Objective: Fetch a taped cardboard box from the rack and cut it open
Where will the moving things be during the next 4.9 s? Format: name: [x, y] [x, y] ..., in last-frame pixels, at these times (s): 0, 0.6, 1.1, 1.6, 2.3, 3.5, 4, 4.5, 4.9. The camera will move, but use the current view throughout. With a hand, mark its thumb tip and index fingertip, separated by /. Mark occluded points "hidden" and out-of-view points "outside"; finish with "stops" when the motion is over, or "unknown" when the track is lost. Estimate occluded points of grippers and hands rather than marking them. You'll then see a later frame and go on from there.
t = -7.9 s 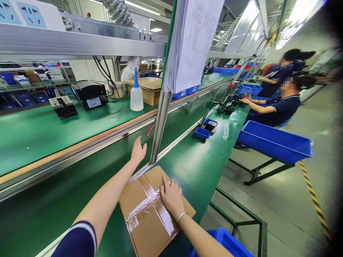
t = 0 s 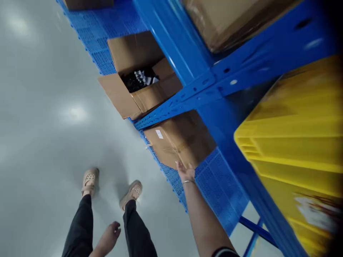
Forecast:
large taped cardboard box: [181, 140] [181, 140] [181, 140] [185, 138] [189, 137] [132, 166] [111, 168] [120, 169] [119, 167]
left hand: [118, 225]/[120, 224] [132, 166]/[133, 165] [133, 184]/[134, 184] [126, 177]/[128, 177] [173, 138]/[173, 137] [89, 158]/[88, 160] [106, 189]/[102, 180] [154, 190]/[140, 180] [149, 207]/[140, 189]

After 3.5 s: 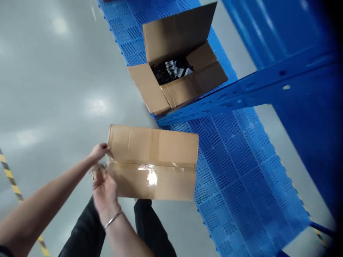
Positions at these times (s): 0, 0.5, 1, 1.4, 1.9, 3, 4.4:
large taped cardboard box: [153, 163] [130, 161] [138, 164] [137, 162] [133, 169] [132, 176] [143, 190]
left hand: [111, 148]/[110, 150] [124, 182]/[120, 172] [173, 193]/[159, 180] [163, 209]/[156, 189] [145, 224]/[142, 204] [141, 211]/[133, 197] [154, 209]/[133, 191]
right hand: [105, 172]/[104, 175] [154, 152]/[153, 141] unknown

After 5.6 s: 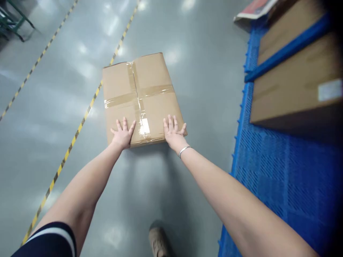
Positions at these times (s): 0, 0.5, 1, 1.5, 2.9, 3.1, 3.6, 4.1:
large taped cardboard box: [139, 96] [141, 100] [140, 100] [141, 100] [141, 103] [141, 99] [147, 114] [146, 112]
left hand: [131, 146]/[135, 122] [129, 145]/[135, 122] [129, 145]/[135, 122] [130, 144]/[137, 121] [126, 146]/[135, 127] [126, 143]/[135, 127] [134, 148]/[140, 135] [136, 154]/[143, 140]
right hand: [175, 135]/[165, 120] [174, 135]/[165, 121] [173, 135]/[165, 121] [174, 136]/[167, 119] [174, 139]/[165, 126] [172, 140]/[165, 128] [175, 159]/[171, 142] [146, 83]/[154, 73]

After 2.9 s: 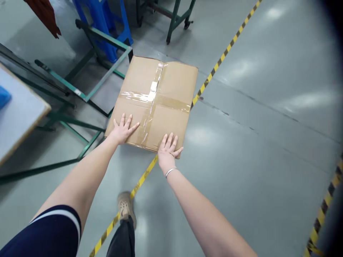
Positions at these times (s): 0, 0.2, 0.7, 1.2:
large taped cardboard box: [154, 102] [155, 98] [154, 113] [154, 112]
left hand: [124, 135]/[139, 122] [125, 133]/[138, 122] [130, 140]/[140, 131] [130, 146]/[141, 136]
right hand: [168, 148]/[166, 134] [166, 148]/[165, 135] [161, 162]/[164, 147] [167, 82]/[180, 73]

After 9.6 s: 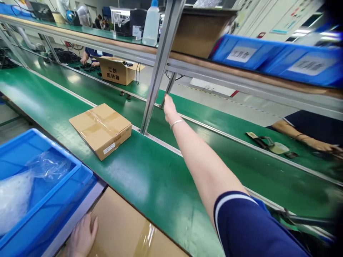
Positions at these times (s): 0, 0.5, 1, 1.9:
left hand: [94, 221]/[91, 218] [97, 223]/[94, 221] [100, 219]/[96, 216] [85, 243]/[83, 227]

